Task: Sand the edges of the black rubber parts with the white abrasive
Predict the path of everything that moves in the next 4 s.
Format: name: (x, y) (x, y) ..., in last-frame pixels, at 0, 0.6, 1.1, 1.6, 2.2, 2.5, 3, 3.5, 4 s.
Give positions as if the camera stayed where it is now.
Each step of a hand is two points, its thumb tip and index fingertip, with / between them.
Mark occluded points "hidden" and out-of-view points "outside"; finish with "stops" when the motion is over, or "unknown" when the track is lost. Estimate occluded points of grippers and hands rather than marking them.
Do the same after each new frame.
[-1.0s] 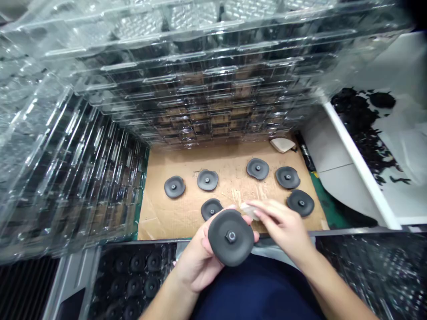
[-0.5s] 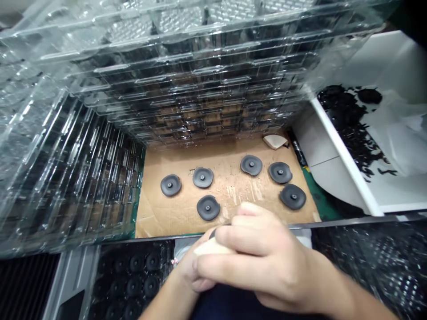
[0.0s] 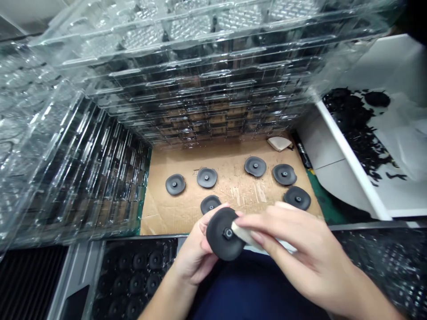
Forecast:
black rubber disc: (227, 234) (219, 215) (244, 228) (241, 264) (238, 237) (237, 237) (241, 232) (234, 249) (233, 260)
white triangular abrasive pad: (244, 234) (225, 239) (255, 214) (211, 233) (247, 196) stops
left hand: (217, 244)/(231, 205) (228, 230)/(220, 195) (237, 248)/(237, 198) (246, 238)/(253, 220) (214, 233)/(240, 212) (218, 252)/(235, 206) (250, 258)/(213, 215) (244, 289)/(208, 211) (246, 313)/(211, 207)
right hand: (254, 231)/(232, 229) (234, 243)/(212, 234) (269, 224)/(250, 210) (240, 240)/(211, 243) (254, 204)/(245, 197) (252, 211)/(241, 210) (272, 225)/(264, 219) (244, 265)/(235, 255) (239, 286)/(243, 284)

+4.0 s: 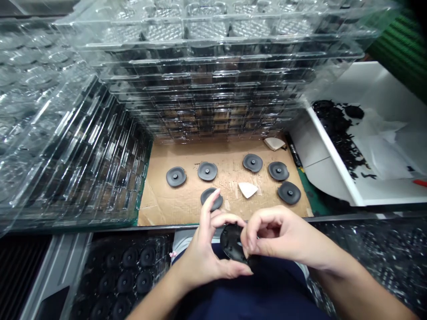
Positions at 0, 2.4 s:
black rubber disc: (234, 244) (341, 1)
right hand: (247, 253)/(250, 252) (254, 194)/(242, 194)

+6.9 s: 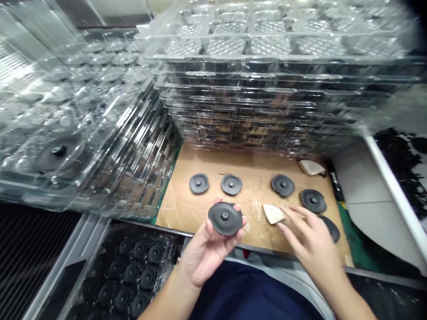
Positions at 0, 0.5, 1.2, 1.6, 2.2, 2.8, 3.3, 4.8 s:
white triangular abrasive pad: (273, 213) (266, 225) (257, 216) (279, 279) (266, 240) (266, 225) (263, 223) (284, 254)
black rubber disc: (225, 218) (242, 225) (261, 247) (267, 255) (282, 282) (273, 267) (268, 260) (289, 272)
left hand: (210, 219)/(222, 198) (230, 223)/(238, 207) (270, 250)/(264, 212) (275, 274)/(264, 219) (282, 270)/(295, 260) (270, 265)/(283, 240) (249, 250)/(271, 235) (296, 251)/(298, 238)
right hand: (285, 228)/(283, 212) (271, 225)/(265, 215) (284, 254)/(266, 234) (295, 280)/(275, 268) (293, 248)/(271, 246) (274, 231)/(264, 220) (266, 234)/(258, 219) (305, 270)/(273, 273)

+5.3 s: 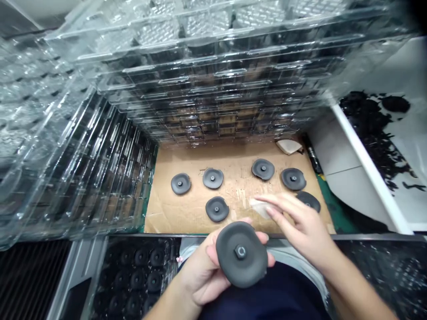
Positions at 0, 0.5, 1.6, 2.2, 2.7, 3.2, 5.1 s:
white triangular abrasive pad: (261, 208) (224, 239) (214, 237) (241, 221) (250, 202) (247, 204) (245, 217)
black rubber disc: (241, 254) hidden (230, 230) (239, 246) (247, 261) (230, 226) (242, 265)
right hand: (263, 208)/(250, 200) (264, 249)/(233, 247) (250, 265)/(223, 247) (272, 250)/(241, 237) (257, 204)/(238, 202) (250, 209)/(244, 197) (255, 213)/(243, 209)

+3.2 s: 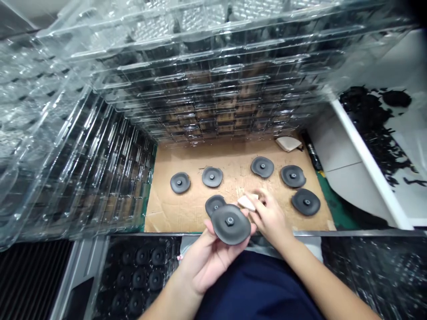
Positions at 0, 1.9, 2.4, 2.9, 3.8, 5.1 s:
white triangular abrasive pad: (248, 202) (245, 215) (240, 219) (233, 202) (206, 227) hidden
black rubber disc: (230, 224) (242, 263) (236, 248) (230, 236) hidden (230, 241)
left hand: (211, 217)/(234, 210) (239, 258)/(257, 231) unknown
right hand: (251, 206)/(244, 195) (255, 211)/(244, 207) (252, 243)/(224, 241) (248, 212)/(228, 213) (233, 247)/(211, 233) (254, 213)/(242, 211)

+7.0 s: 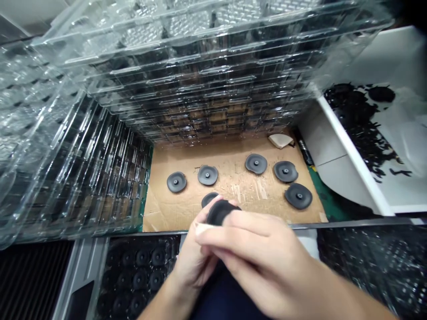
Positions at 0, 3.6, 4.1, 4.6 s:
white triangular abrasive pad: (204, 229) (243, 196) (243, 196) (242, 200)
black rubber disc: (222, 214) outside stops
black rubber disc: hidden hidden (273, 248) (205, 198)

